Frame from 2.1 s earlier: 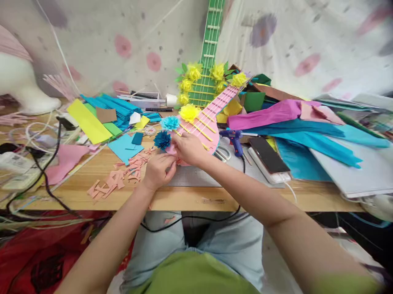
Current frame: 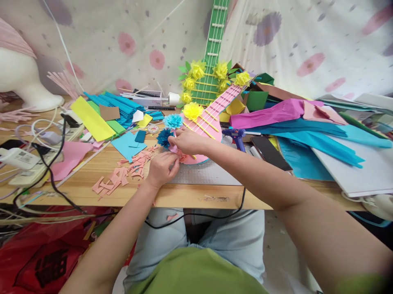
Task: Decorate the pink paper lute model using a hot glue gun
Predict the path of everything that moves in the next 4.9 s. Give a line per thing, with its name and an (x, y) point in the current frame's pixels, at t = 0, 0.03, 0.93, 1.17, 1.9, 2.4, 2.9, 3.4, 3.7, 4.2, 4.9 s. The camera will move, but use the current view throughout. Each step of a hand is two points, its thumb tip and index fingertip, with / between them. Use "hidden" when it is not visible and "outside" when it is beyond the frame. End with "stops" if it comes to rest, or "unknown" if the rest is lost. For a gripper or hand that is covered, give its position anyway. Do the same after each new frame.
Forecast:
pink paper lute with flowers: (200, 129) (200, 129) (200, 131) (200, 131) (199, 131) (203, 129) (206, 139) (183, 143) (184, 140) (178, 137) (197, 124)
left hand: (177, 160)/(182, 159) (177, 160)/(182, 159) (163, 152)/(170, 151) (151, 139)/(154, 134) (151, 121)/(150, 115) (147, 123)/(144, 114) (157, 114)/(155, 115) (135, 96)/(138, 108) (133, 105)/(134, 114) (149, 118)/(144, 120) (182, 120)/(183, 120)
right hand: (179, 148)/(174, 146) (179, 147)/(174, 145) (199, 135)/(188, 134) (216, 130)/(212, 129) (219, 132)/(216, 129) (223, 131)/(221, 128) (226, 133)/(223, 130) (195, 124)/(190, 123) (182, 124)/(179, 122) (172, 121)/(170, 121) (237, 148)/(241, 154)

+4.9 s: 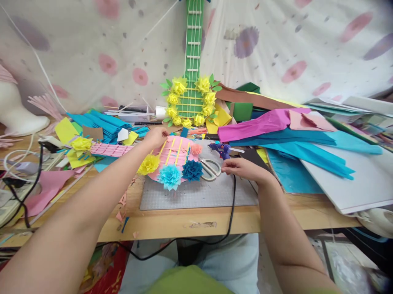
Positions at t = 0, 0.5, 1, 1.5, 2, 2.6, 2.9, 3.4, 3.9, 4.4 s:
blue hot glue gun: (221, 149) (224, 151) (220, 149) (221, 150) (221, 150) (221, 150) (221, 149) (222, 149) (231, 140) (206, 148)
left hand: (167, 139)/(168, 138) (170, 141)/(174, 139) (171, 139)/(172, 138) (172, 142)/(172, 136) (179, 149)/(177, 141) (176, 141)/(177, 144) (177, 145)/(177, 152) (176, 144)/(174, 143) (178, 150)/(174, 152) (176, 151)/(169, 150)
right hand: (220, 169)/(226, 174) (223, 156)/(230, 154) (215, 156)/(220, 156) (217, 156)/(219, 154) (216, 156)/(220, 154) (216, 156)/(220, 154) (216, 156)/(219, 154) (217, 155)/(220, 154) (221, 146)/(220, 148) (197, 156)/(198, 155)

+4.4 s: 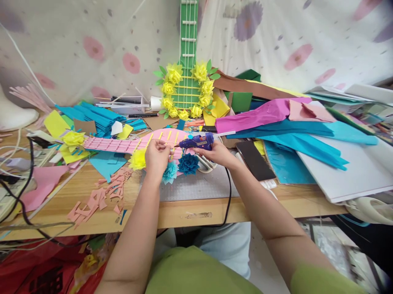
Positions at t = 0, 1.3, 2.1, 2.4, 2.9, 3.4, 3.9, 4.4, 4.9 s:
blue hot glue gun: (200, 142) (224, 132) (221, 144) stops
small pink paper strip: (172, 149) (175, 144) (179, 143) (184, 147) (186, 146) (185, 137) hidden hidden hidden
left hand: (171, 145)/(164, 144) (172, 144)/(168, 141) (180, 145)/(178, 145) (180, 148)/(182, 145) (183, 159)/(188, 146) (180, 140)/(182, 142) (190, 144)/(190, 141) (190, 142)/(189, 141) (188, 142)/(189, 145)
right hand: (193, 150)/(194, 149) (216, 136)/(218, 141) (208, 157)/(216, 158) (193, 150)/(197, 150) (188, 148)/(187, 146) (201, 148)/(201, 148) (197, 151)/(193, 151) (194, 150)/(192, 150) (193, 151)/(192, 151)

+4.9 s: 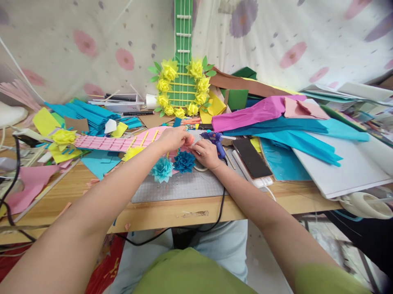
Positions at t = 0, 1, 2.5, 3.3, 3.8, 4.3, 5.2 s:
blue hot glue gun: (215, 139) (215, 139) (215, 139) (215, 139) (216, 139) (214, 139) (201, 137)
left hand: (184, 139)/(185, 143) (187, 143)/(186, 141) (153, 120)/(151, 118) (172, 145)/(165, 144) (171, 144)/(165, 142) (171, 145)/(167, 143) (171, 144)/(166, 147)
right hand: (189, 149)/(189, 149) (189, 146)/(191, 137) (186, 143)/(189, 130) (216, 148)/(217, 153) (211, 145)/(218, 140) (208, 143)/(212, 142) (193, 144)/(193, 140)

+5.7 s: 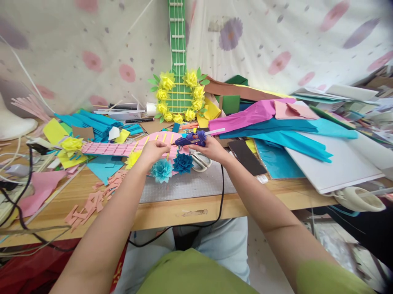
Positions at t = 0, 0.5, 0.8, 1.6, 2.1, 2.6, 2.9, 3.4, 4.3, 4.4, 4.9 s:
blue hot glue gun: (194, 140) (195, 137) (214, 127) (207, 136) stops
small pink paper strip: (171, 146) (171, 148) (172, 146) (184, 139) (190, 139) hidden hidden hidden hidden hidden hidden
left hand: (173, 149)/(169, 152) (174, 149)/(171, 151) (175, 146)/(171, 148) (188, 138)/(186, 139) (190, 139)/(189, 140) (188, 143)/(187, 140) (188, 144)/(185, 140) (185, 143)/(187, 143) (186, 149)/(187, 147) (187, 150)/(187, 147) (185, 145)/(187, 146)
right hand: (188, 146)/(189, 143) (189, 142)/(193, 145) (205, 130)/(207, 137) (198, 145)/(200, 146) (191, 138)/(192, 143) (191, 151)/(199, 154) (188, 150)/(196, 151) (187, 150)/(193, 151) (188, 148)/(190, 149) (188, 148)/(190, 149) (193, 150)/(189, 150)

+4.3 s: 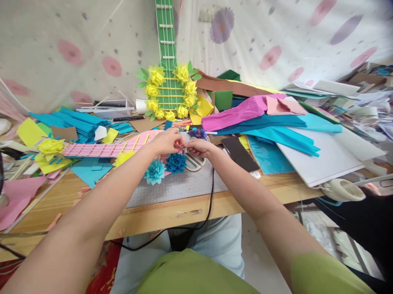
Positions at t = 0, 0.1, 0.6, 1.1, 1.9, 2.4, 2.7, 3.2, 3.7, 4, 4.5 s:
left hand: (178, 149)/(180, 146) (179, 149)/(180, 146) (178, 144)/(180, 145) (177, 145)/(179, 144) (178, 144)/(179, 144) (169, 136)/(171, 131) (149, 129)/(148, 125) (143, 140)/(140, 144) (146, 133)/(144, 136) (148, 137)/(148, 135) (151, 138)/(153, 136)
right hand: (181, 147)/(183, 148) (181, 147)/(183, 147) (186, 148)/(182, 149) (187, 149)/(183, 148) (185, 151)/(183, 151) (184, 152)/(178, 150) (193, 151)/(186, 148) (206, 145)/(209, 148) (209, 144)/(208, 143) (208, 148)/(209, 143) (208, 149)/(208, 143)

